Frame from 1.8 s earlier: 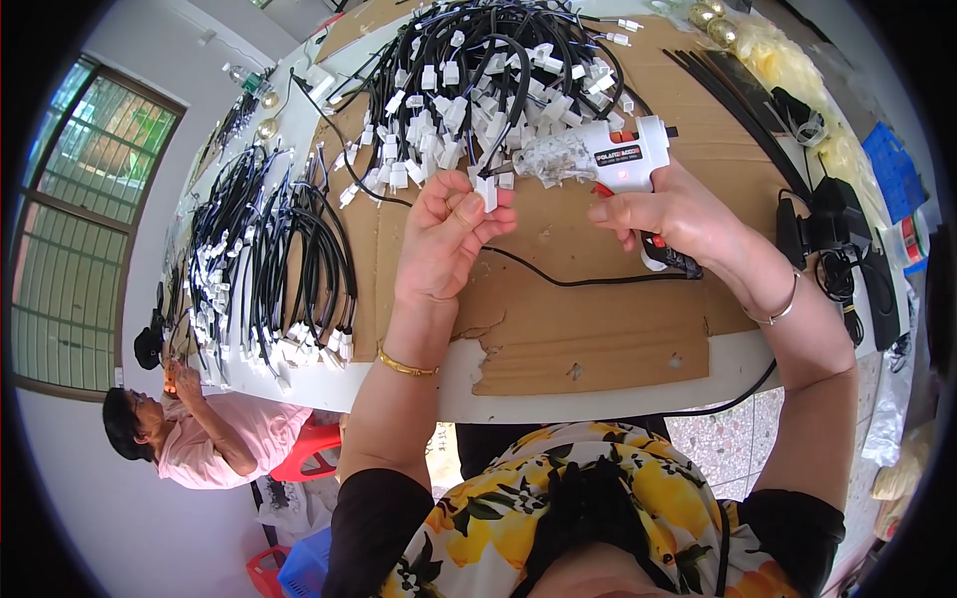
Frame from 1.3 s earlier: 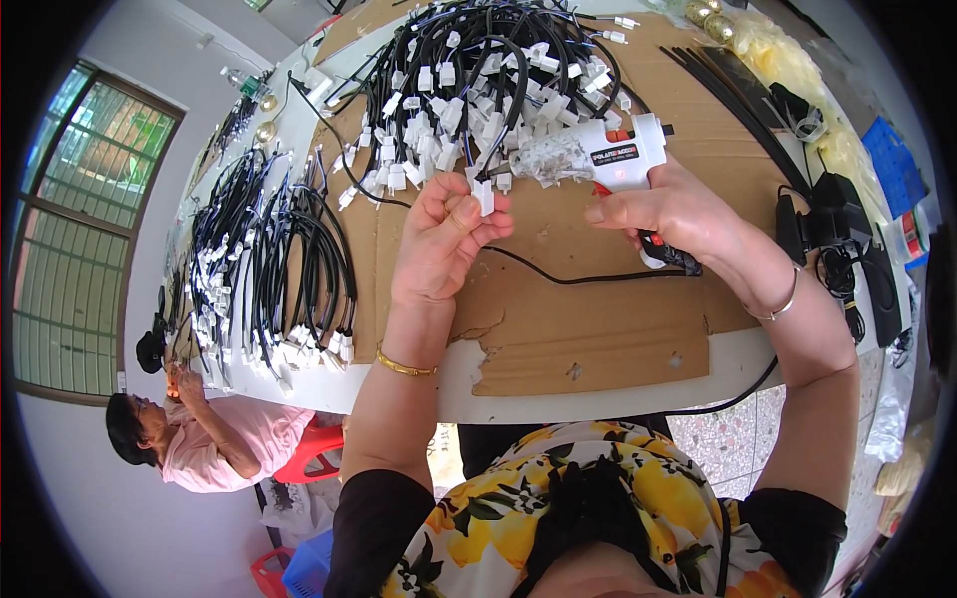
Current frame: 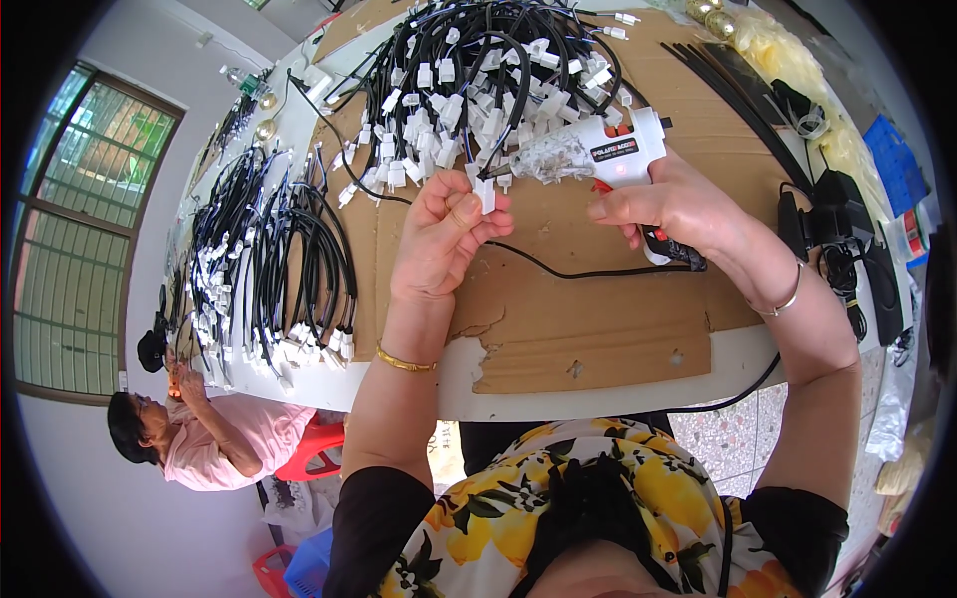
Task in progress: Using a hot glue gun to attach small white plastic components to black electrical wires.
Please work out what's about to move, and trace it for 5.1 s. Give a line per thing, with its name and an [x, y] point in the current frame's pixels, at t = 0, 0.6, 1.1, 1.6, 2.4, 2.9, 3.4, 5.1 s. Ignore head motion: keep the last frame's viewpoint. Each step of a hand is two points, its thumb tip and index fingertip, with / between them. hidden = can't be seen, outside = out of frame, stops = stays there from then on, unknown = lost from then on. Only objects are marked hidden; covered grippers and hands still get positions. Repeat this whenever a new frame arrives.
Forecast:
white hot glue gun: [610, 151] [610, 150] [611, 151] [611, 150] [615, 144] [616, 144] [610, 152] [634, 138]
right hand: [598, 213]/[595, 190] [598, 212]/[605, 200] [597, 211]/[604, 199] [598, 210]/[606, 203] [601, 192]/[625, 208] [602, 195]/[612, 204] [595, 208]/[604, 209] [622, 173]/[613, 182]

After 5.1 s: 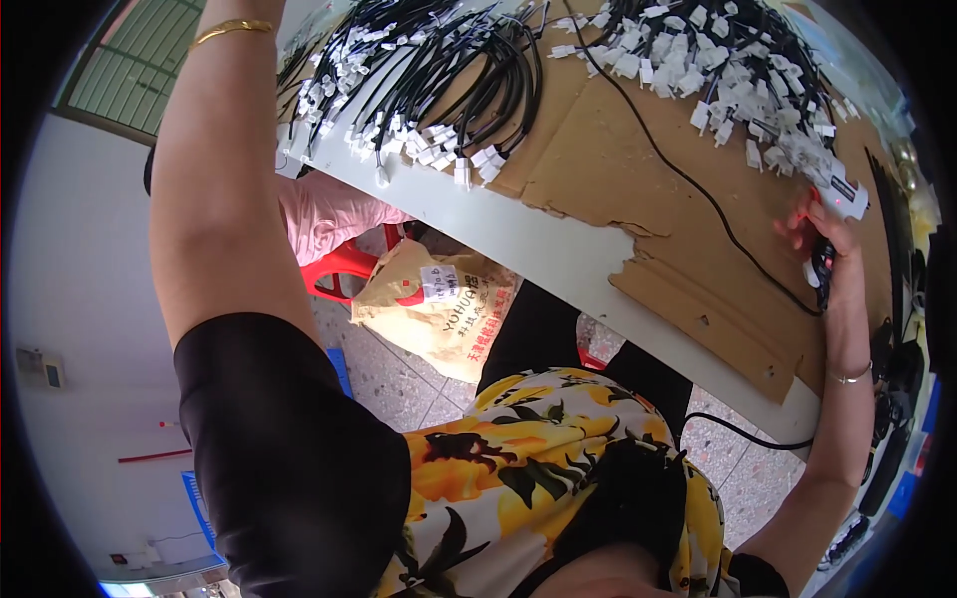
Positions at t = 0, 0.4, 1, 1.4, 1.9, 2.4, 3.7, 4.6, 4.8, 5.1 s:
white hot glue gun: [837, 190] [838, 197] [834, 189] [834, 191] [831, 190] [829, 189] [831, 193] [820, 179] [825, 180] [853, 187]
left hand: outside outside [331, 128]/[318, 130] [333, 127]/[322, 133] [352, 117]/[338, 122] [343, 138]/[327, 149] [331, 132]/[342, 137] [705, 131]/[683, 123] [699, 107]/[692, 111] [677, 84]/[689, 93]
right hand: [817, 205]/[802, 206] [819, 215]/[804, 221] [817, 212]/[804, 214] [813, 214]/[800, 212] [813, 213]/[802, 218] [811, 212]/[801, 219] [806, 213]/[792, 215] [798, 204]/[782, 201] [805, 202]/[786, 199] [833, 198]/[810, 196]

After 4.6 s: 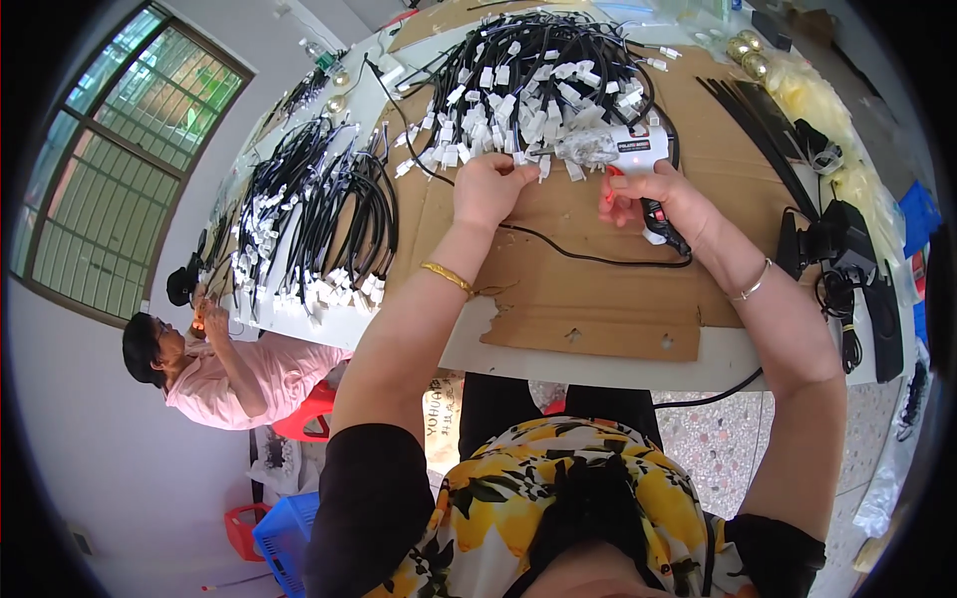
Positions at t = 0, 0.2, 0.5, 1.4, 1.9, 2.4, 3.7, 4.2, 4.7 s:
white hot glue gun: [630, 147] [632, 144] [655, 131] [655, 127] [641, 133] [671, 159] [629, 203] [624, 205] [621, 207]
black cable with white connector: [520, 93] [511, 82] [479, 102] outside [445, 125] [482, 73] [470, 120] stops
left hand: [533, 171]/[516, 175] [509, 159]/[510, 164] [456, 165]/[476, 162] [449, 10]/[454, 14] [526, 207]/[522, 189] [541, 190]/[540, 172] [533, 202]/[531, 188] [539, 206]/[534, 188] [538, 204]/[525, 174]
right hand: [616, 184]/[609, 190] [620, 178]/[609, 186] [640, 155]/[625, 169] [641, 154]/[627, 163] [627, 172]/[612, 180] [654, 199]/[640, 200] [606, 243]/[607, 230] stops

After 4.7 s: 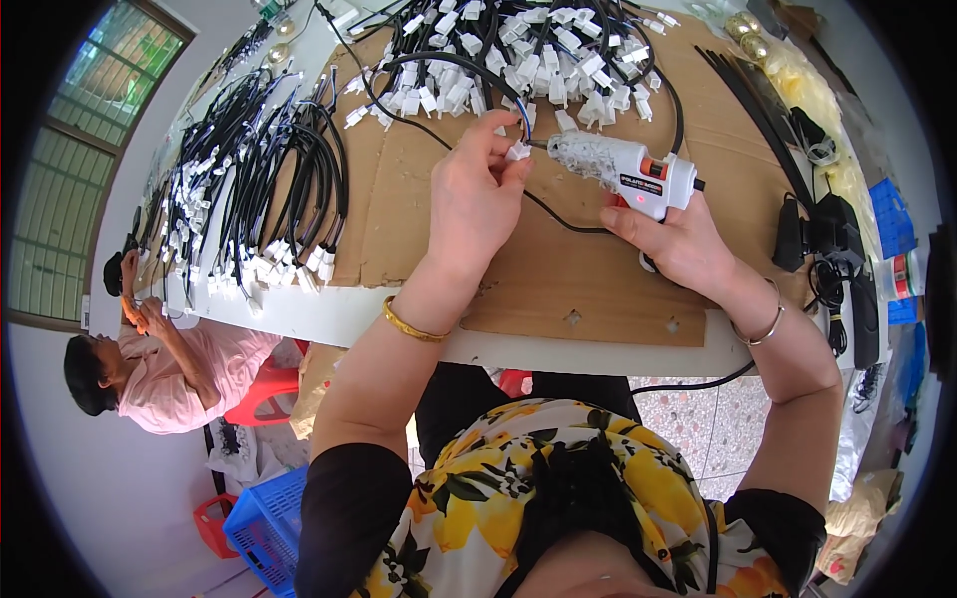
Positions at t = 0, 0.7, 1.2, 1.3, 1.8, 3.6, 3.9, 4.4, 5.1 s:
black cable with white connector: [453, 58] [437, 51] [438, 64] [439, 62] [452, 54] [464, 62] [463, 61] [461, 60] [474, 61]

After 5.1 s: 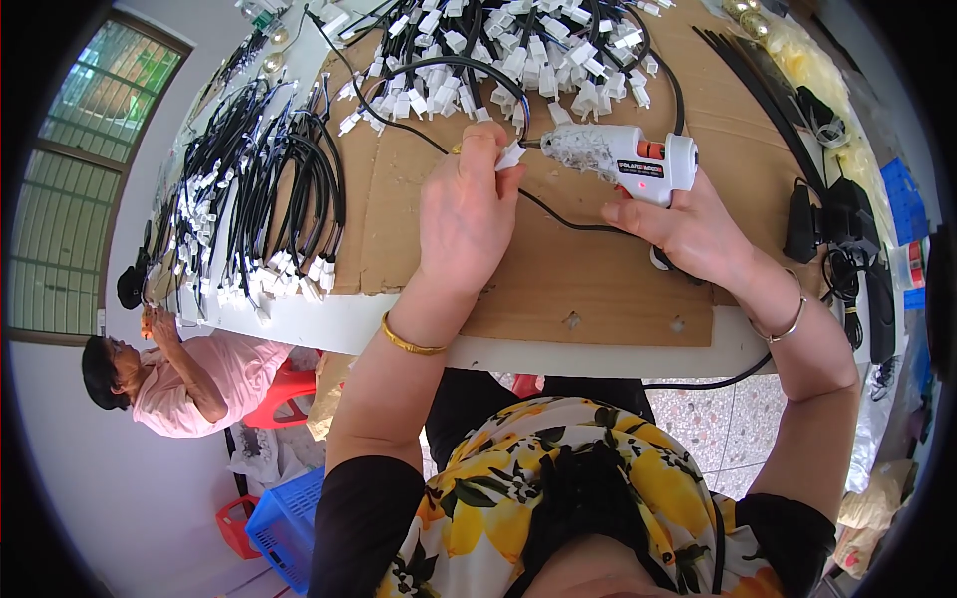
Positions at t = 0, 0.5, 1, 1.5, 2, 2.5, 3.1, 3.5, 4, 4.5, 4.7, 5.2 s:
white hot glue gun: [636, 161] [637, 162] [638, 158] [656, 151] [658, 133] [671, 140] [669, 144] [682, 130] [678, 136] [671, 157] [670, 156] [658, 158]
black cable with white connector: [456, 60] [452, 59] [453, 61] [445, 59] [425, 76] [400, 98] [393, 104] [397, 77] [402, 78] [455, 66] stops
left hand: [511, 171]/[498, 144] [511, 167]/[492, 141] [507, 168]/[495, 141] [512, 168]/[489, 143] [478, 148]/[461, 144] [459, 189]/[458, 188] [463, 209]/[454, 186] [484, 141]/[456, 128] [493, 142]/[466, 129] [517, 164]/[497, 147] stops
right hand: [612, 215]/[616, 184] [614, 214]/[617, 183] [616, 210]/[623, 184] [632, 197]/[627, 186] [636, 184]/[624, 184] [647, 190]/[635, 189] [648, 190]/[634, 183] [657, 178]/[641, 170] [652, 181]/[641, 180] [637, 208]/[634, 187] [637, 208]/[634, 184] [633, 213]/[630, 178]

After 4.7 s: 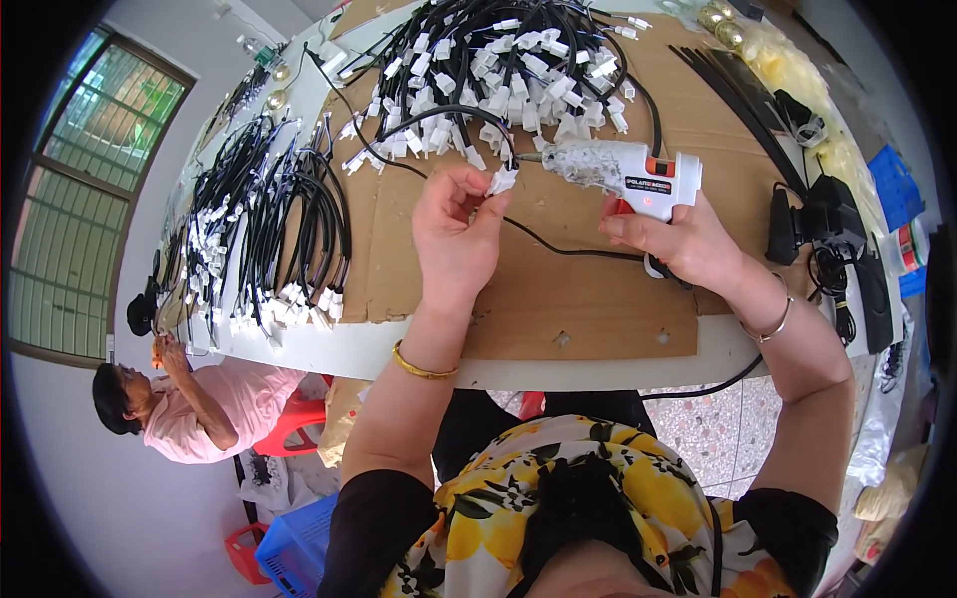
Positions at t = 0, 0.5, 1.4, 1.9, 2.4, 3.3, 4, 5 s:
white hot glue gun: [643, 178] [632, 182] [628, 181] [627, 183] [628, 183] [658, 132] stops
black cable with white connector: [447, 108] [447, 109] [447, 110] [446, 111] [448, 110] [389, 56] hidden hidden
left hand: [502, 198]/[485, 184] [502, 197]/[485, 186] [499, 196]/[483, 186] [499, 196]/[484, 191] [500, 196]/[483, 188] [424, 126]/[398, 118] unknown
right hand: [615, 230]/[611, 208] [612, 235]/[608, 202] [609, 234]/[609, 199] [608, 235]/[608, 203] [608, 233]/[608, 200] [633, 163]/[623, 167] [640, 159]/[628, 156] [642, 154]/[634, 157]

